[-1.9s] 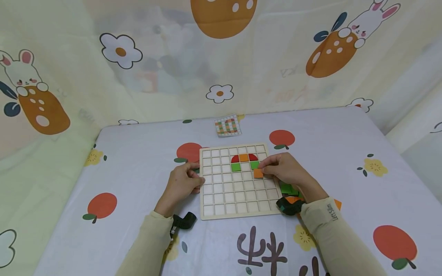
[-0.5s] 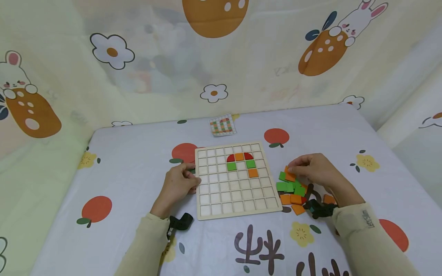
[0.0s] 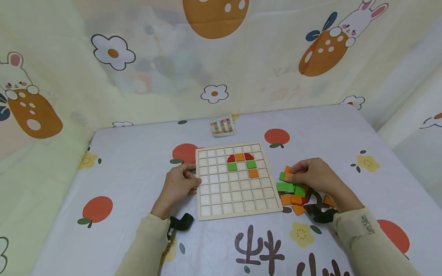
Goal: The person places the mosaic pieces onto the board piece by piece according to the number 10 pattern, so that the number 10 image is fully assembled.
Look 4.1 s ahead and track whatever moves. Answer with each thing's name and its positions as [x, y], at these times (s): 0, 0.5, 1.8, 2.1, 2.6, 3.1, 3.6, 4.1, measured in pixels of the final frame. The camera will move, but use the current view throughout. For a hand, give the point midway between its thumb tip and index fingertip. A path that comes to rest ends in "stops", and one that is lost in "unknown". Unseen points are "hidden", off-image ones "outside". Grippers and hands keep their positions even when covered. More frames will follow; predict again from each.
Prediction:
orange square tile: [289, 177] [278, 172] [240, 172] [236, 172] [234, 174] stops
right hand: [293, 176] [284, 167] [249, 166] [245, 167] [243, 169] [243, 170] [244, 166] [279, 162]

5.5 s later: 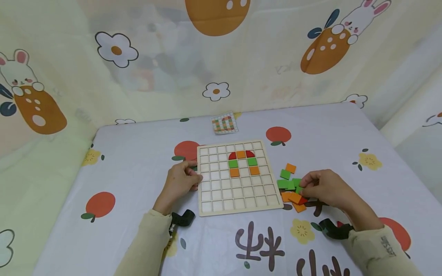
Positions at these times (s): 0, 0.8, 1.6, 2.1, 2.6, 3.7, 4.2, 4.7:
green square tile: [300, 190] [292, 181] [267, 175] [260, 177] [258, 179] stops
right hand: [304, 189] [298, 176] [274, 169] [267, 172] [265, 173] [264, 174] [280, 169] [304, 178]

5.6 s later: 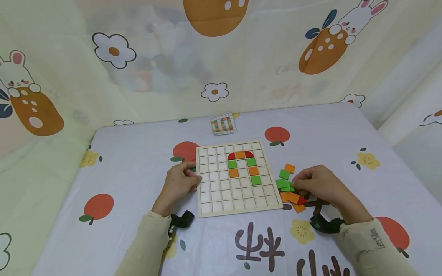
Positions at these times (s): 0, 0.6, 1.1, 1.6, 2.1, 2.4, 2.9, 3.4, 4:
green square tile: [292, 186] [290, 185] [295, 183] [280, 180] [262, 181] [256, 181] [247, 181] [239, 182] [236, 182]
right hand: [296, 184] [293, 184] [301, 178] [287, 175] [270, 175] [264, 176] [254, 177] [247, 176] [245, 177]

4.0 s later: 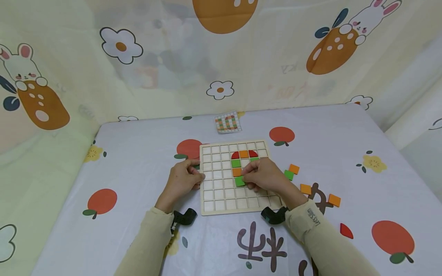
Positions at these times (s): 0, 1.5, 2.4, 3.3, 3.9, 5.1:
orange square tile: [294, 169] hidden [293, 169] [283, 171] [263, 176] [253, 189]
right hand: [249, 177] [290, 164] [299, 171] [289, 166] [271, 172] [261, 184]

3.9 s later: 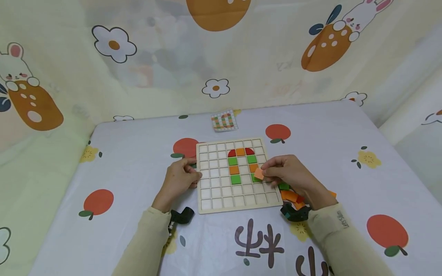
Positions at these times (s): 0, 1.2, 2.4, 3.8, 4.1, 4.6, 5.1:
orange square tile: [260, 174] [250, 187] stops
right hand: [267, 170] [257, 182] [262, 178] [300, 195] [301, 194] [298, 186] [291, 186]

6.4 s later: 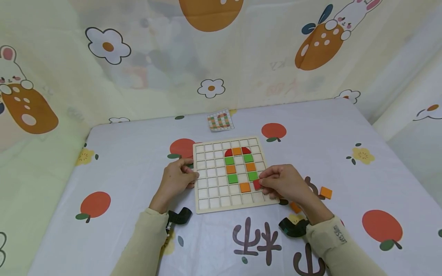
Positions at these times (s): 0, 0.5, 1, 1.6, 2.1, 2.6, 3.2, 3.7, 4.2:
red quarter-circle tile: [338, 222] [338, 222] [338, 222] [338, 222] [338, 222] [338, 222] [337, 219] [323, 218] [300, 206]
right hand: [265, 178] [263, 181] [262, 181] [276, 173] [309, 170] [342, 186] [339, 219] [326, 218] [305, 203]

